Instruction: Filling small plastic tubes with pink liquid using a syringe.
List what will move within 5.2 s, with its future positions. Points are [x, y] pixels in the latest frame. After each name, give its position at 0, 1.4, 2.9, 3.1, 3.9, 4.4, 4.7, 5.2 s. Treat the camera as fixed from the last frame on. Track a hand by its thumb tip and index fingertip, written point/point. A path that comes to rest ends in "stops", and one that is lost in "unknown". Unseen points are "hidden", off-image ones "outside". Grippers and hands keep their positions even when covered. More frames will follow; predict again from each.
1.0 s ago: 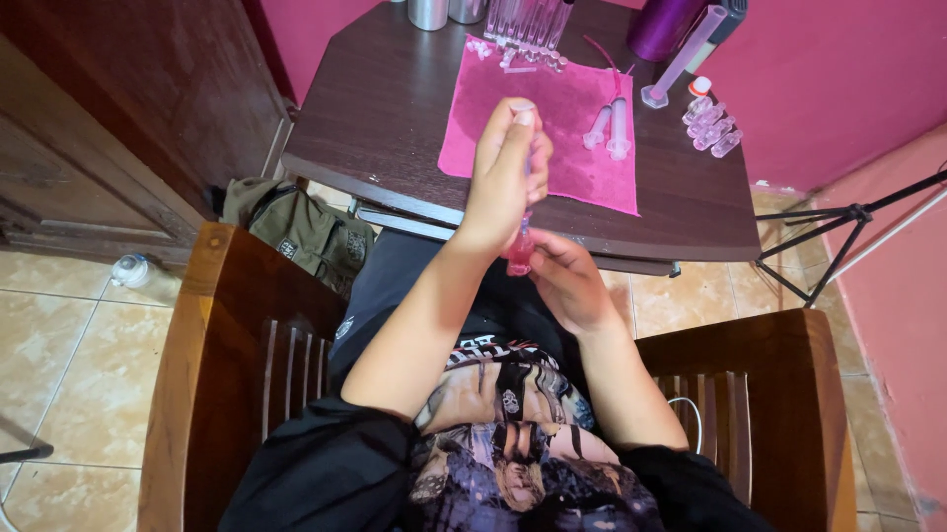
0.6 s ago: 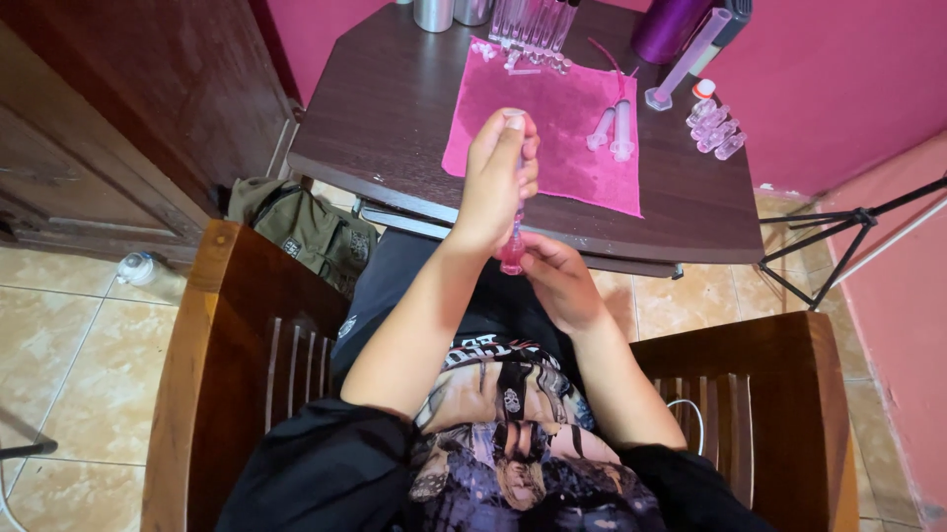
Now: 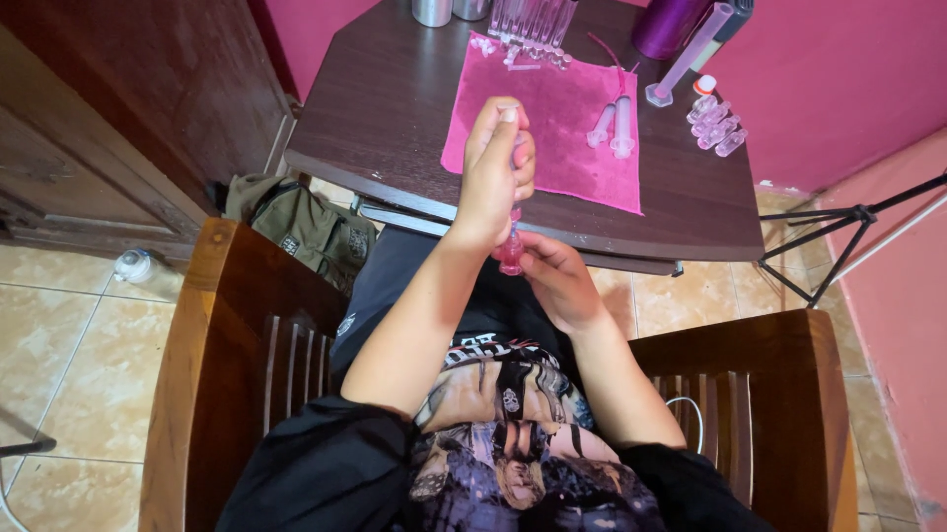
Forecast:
large plastic syringe with pink tip: [515, 166] [522, 166] [519, 161] [503, 165] [511, 165] [506, 169] [483, 157] [480, 133]
small clear bottle of pink liquid: [511, 254] [512, 253] [515, 250] [510, 256] [517, 259] [515, 260] [519, 257] [522, 226]
left hand: [509, 111]/[525, 122] [528, 113]/[549, 131] [518, 108]/[546, 107] [501, 108]/[520, 109] [502, 102]/[534, 85] [497, 103]/[528, 79] [450, 106]/[490, 67] [500, 146]/[505, 120]
right hand: [519, 255]/[505, 234] [523, 257]/[508, 236] [529, 254]/[515, 233] [526, 254]/[511, 233] [530, 253]/[516, 235] [527, 255]/[516, 244] [531, 252]/[517, 241] [511, 238]/[532, 209]

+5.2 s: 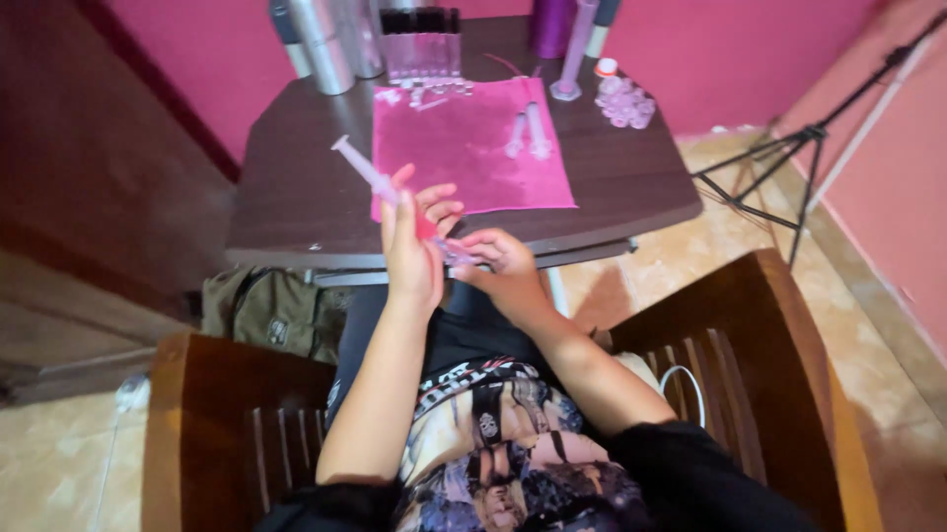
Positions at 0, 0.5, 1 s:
large plastic syringe with pink tip: [385, 188] [386, 171] [338, 158]
small clear bottle of pink liquid: [457, 257] [459, 246] [429, 247]
left hand: [404, 194]/[406, 167] [423, 209]/[443, 200] [384, 194]/[406, 204]
right hand: [449, 272]/[462, 238] [460, 258]/[478, 236] [481, 342]/[462, 323]

